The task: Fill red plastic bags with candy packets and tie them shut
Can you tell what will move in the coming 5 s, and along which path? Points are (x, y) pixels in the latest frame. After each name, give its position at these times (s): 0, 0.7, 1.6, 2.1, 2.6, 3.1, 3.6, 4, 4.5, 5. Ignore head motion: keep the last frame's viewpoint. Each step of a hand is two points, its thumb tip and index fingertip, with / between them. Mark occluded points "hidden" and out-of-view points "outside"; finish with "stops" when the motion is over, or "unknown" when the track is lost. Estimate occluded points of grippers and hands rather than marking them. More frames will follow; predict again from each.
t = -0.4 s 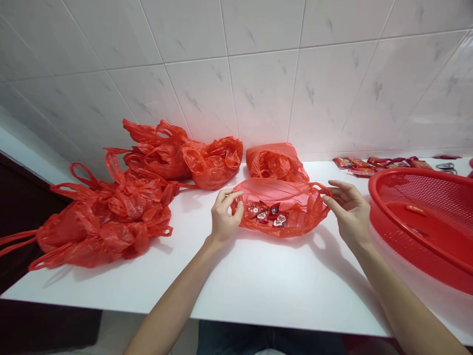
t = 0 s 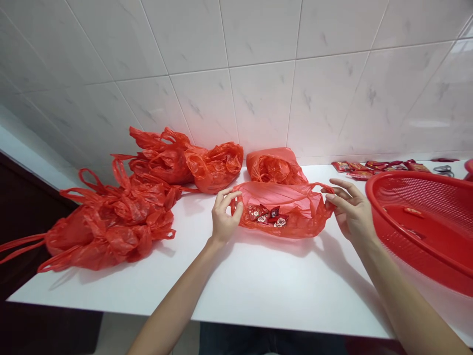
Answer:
red plastic bag: (281, 211) (282, 211) (289, 213) (287, 197) (296, 202) (281, 206) (283, 207) (291, 219) (283, 220) (282, 221)
left hand: (239, 201)/(241, 194) (246, 161)/(237, 139) (282, 147)/(277, 132) (236, 157)/(225, 137) (258, 223)/(249, 182) (247, 171)/(246, 173) (279, 170)/(282, 167) (278, 174)/(272, 159) (281, 188)/(268, 198) (284, 184)/(283, 208)
right hand: (326, 194)/(332, 181) (356, 132)/(354, 122) (285, 198)/(286, 191) (333, 139)/(308, 152) (334, 135)/(316, 143) (337, 133)/(322, 144) (288, 169)/(282, 168) (286, 197)/(288, 191) (297, 193)/(287, 195) (293, 195)/(281, 195)

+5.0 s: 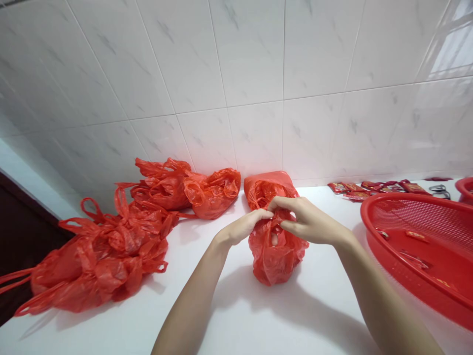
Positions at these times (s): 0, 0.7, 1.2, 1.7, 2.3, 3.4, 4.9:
red plastic bag: (276, 251) (267, 247) (274, 239) (273, 235) (270, 241) (265, 244) (220, 213)
left hand: (276, 212)/(276, 237) (274, 203)/(271, 215) (267, 210)/(263, 211) (258, 195)/(256, 194) (271, 200)/(267, 197) (262, 201)/(254, 181) (193, 166)/(196, 171)
right hand: (286, 223)/(273, 224) (270, 212)/(266, 208) (292, 227)/(288, 230) (294, 208)/(295, 212) (264, 222)/(255, 194) (257, 225)/(270, 227) (280, 214)/(275, 210)

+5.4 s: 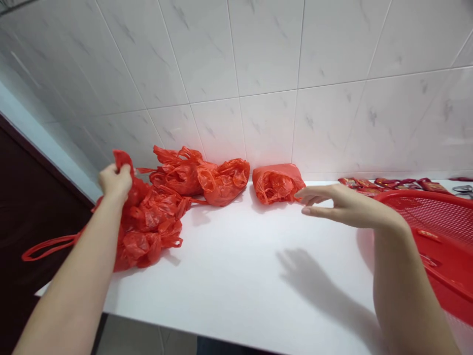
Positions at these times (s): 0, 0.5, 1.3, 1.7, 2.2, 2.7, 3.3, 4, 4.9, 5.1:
red plastic bag: hidden hidden (279, 187) (277, 188) (277, 189) (285, 190) (282, 177) (267, 187) (264, 195) (270, 203)
right hand: (301, 211)/(296, 206) (297, 221)/(294, 208) (286, 250)/(278, 225) (288, 256)/(278, 229) (288, 248)/(280, 223) (303, 204)/(292, 191) (303, 167)/(296, 167) (304, 203)/(293, 195) (300, 210)/(288, 203) (300, 214)/(281, 203)

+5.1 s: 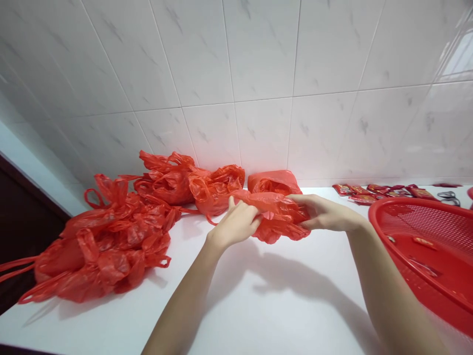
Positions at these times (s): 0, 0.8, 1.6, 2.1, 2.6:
red plastic bag: (270, 214) (264, 257) (264, 254) (264, 249) (268, 249)
left hand: (257, 214)/(257, 228) (246, 253)/(252, 253) (246, 255)/(251, 262) (240, 264)/(236, 258) (257, 262)/(251, 262)
right hand: (302, 227)/(281, 215) (275, 253)/(268, 261) (283, 253)/(270, 245) (295, 251)/(278, 241) (294, 241)/(265, 223)

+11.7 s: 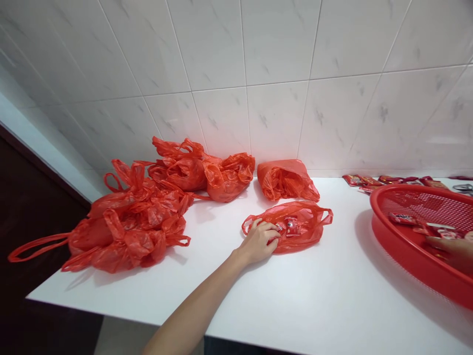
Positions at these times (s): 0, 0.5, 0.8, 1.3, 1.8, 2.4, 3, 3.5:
red plastic bag: (292, 227) (291, 227) (291, 227) (291, 227) (288, 228) (287, 219) (294, 207) (303, 222)
left hand: (276, 239)/(282, 242) (276, 239)/(282, 243) (275, 239)/(281, 243) (275, 238)/(282, 232) (260, 227)/(262, 219) (256, 224)/(254, 212) (269, 160)/(261, 150) (303, 164)/(297, 153)

